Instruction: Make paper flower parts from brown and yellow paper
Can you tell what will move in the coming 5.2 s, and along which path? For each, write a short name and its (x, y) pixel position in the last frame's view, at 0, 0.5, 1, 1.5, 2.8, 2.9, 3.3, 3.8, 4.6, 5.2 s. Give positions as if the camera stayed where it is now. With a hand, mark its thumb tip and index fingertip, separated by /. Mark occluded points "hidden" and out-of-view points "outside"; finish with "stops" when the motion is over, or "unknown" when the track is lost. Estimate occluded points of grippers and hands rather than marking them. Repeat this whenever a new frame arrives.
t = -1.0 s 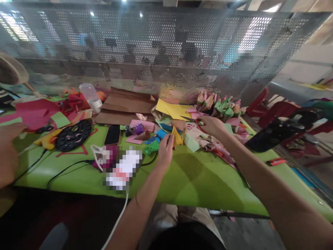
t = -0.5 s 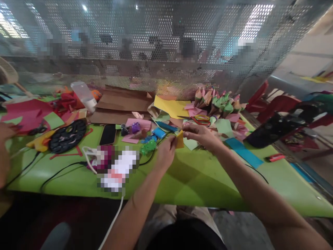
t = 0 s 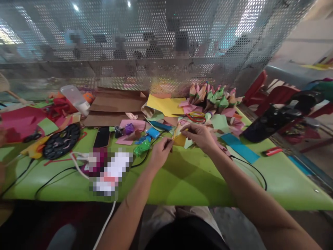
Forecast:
small folded yellow paper triangle: (179, 140) (179, 138) (179, 138) (178, 142) (170, 137) (171, 137) (168, 140) (170, 142) (170, 136) (170, 135)
left hand: (173, 142)/(173, 146) (173, 139)/(170, 144) (169, 137)/(168, 143) (173, 140)/(172, 142) (169, 137)/(168, 143) (170, 137)/(169, 143) (169, 136)/(166, 142) (165, 136)/(164, 141) (163, 135)/(162, 137) (159, 134)/(159, 139)
right hand: (181, 131)/(183, 133) (183, 129)/(187, 133) (184, 129)/(187, 132) (179, 133)/(182, 137) (173, 142)/(176, 145) (174, 143)/(177, 146) (172, 146)/(176, 148) (173, 142)/(176, 144) (172, 139)/(177, 143) (176, 137)/(181, 142)

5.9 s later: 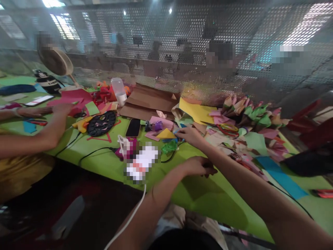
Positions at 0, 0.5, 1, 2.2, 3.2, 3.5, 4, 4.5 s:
yellow paper sheet: (198, 112) (198, 112) (201, 101) (204, 173) (206, 170) (208, 169) stops
left hand: (216, 173)/(212, 174) (214, 168)/(210, 171) (207, 154)/(207, 156) (201, 191)/(204, 192) (197, 172)/(196, 177) (198, 170)/(198, 175) stops
right hand: (175, 133)/(178, 139) (196, 122)/(197, 119) (214, 105)/(215, 107) (240, 197)/(234, 191) (237, 203)/(227, 186) (239, 203)/(228, 187) stops

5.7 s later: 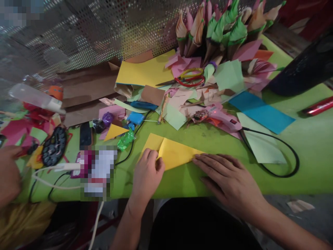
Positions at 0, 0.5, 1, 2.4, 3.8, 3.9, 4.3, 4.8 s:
yellow paper sheet: (169, 152) (169, 152) (164, 153) (164, 154) (171, 163) (172, 164) (172, 159) (178, 169)
left hand: (157, 159)/(158, 164) (157, 159)/(159, 151) (171, 172)/(177, 158) (162, 190)/(165, 170) (155, 186)/(159, 173) (156, 186)/(160, 171) (159, 179)/(158, 160) (170, 196)/(171, 176)
right hand: (204, 174)/(192, 160) (203, 173)/(190, 160) (203, 174)/(188, 162) (203, 176)/(193, 161) (194, 194)/(182, 173) (194, 198)/(184, 175) (185, 180)/(175, 165) (184, 175)/(175, 159)

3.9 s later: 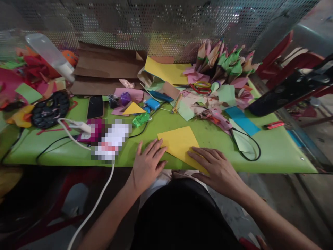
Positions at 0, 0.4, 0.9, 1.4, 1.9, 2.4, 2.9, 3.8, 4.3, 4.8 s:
yellow paper sheet: (180, 144) (181, 139) (184, 148) (183, 164) (177, 144) (189, 136) (181, 149) (182, 147) (179, 142) (181, 141)
left hand: (163, 159)/(167, 148) (167, 153)/(169, 138) (175, 167)/(177, 153) (178, 171)/(178, 153) (162, 163)/(171, 152) (155, 144)/(169, 138) (161, 137)/(175, 135) (166, 163)/(174, 156) (168, 154)/(169, 155) (168, 148)/(168, 153)
right hand: (193, 171)/(188, 153) (188, 157)/(181, 145) (188, 152)/(182, 140) (187, 160)/(184, 148) (198, 144)/(191, 136) (201, 153)/(197, 140) (208, 153)/(192, 151) (211, 157)/(198, 153) (203, 149)/(199, 150) (201, 145)/(208, 153)

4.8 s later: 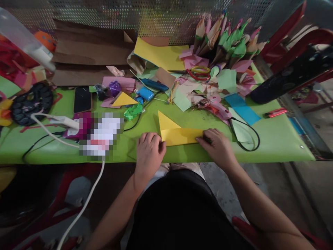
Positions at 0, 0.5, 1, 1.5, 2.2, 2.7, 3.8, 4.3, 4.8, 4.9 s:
red-handled scissors: (194, 72) (194, 72) (194, 72) (194, 72) (194, 72) (194, 72) (216, 106) (203, 119) (196, 120) (195, 120)
yellow paper sheet: (176, 134) (177, 133) (182, 143) (194, 137) (175, 109) (155, 102) (153, 102) (151, 104) (155, 105) (155, 105)
left hand: (162, 142)/(162, 147) (162, 142)/(164, 140) (171, 139)/(173, 125) (190, 129)/(184, 129) (175, 106)/(170, 106) (154, 98)/(152, 100) (151, 102)/(149, 100) (150, 102)/(148, 98) (154, 103)/(151, 101) (154, 104)/(151, 101)
right hand: (197, 137)/(205, 145) (197, 138)/(194, 130) (205, 139)/(204, 143) (216, 116)/(208, 111) (191, 114)/(192, 111) (205, 77)/(198, 70) (210, 115)/(197, 101) (197, 130)/(187, 124) (188, 129)/(182, 124) (187, 129)/(181, 124)

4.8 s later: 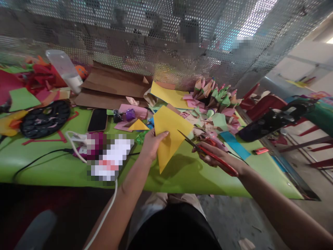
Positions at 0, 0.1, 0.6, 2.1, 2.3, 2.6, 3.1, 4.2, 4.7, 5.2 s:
red-handled scissors: (204, 150) (204, 150) (202, 150) (202, 150) (201, 150) (201, 150) (201, 150) (198, 149) stops
left hand: (172, 133)/(166, 130) (172, 133)/(166, 130) (172, 133)/(167, 130) (172, 133)/(167, 130) (172, 134)/(167, 130) (172, 134)/(167, 130) (172, 133)/(167, 130) (175, 136)/(170, 132) (175, 136)/(170, 132) (178, 139)/(174, 135)
right hand: (200, 158)/(191, 152) (199, 158)/(190, 152) (198, 157)/(190, 153) (195, 159)/(191, 155) (195, 158)/(191, 154) stops

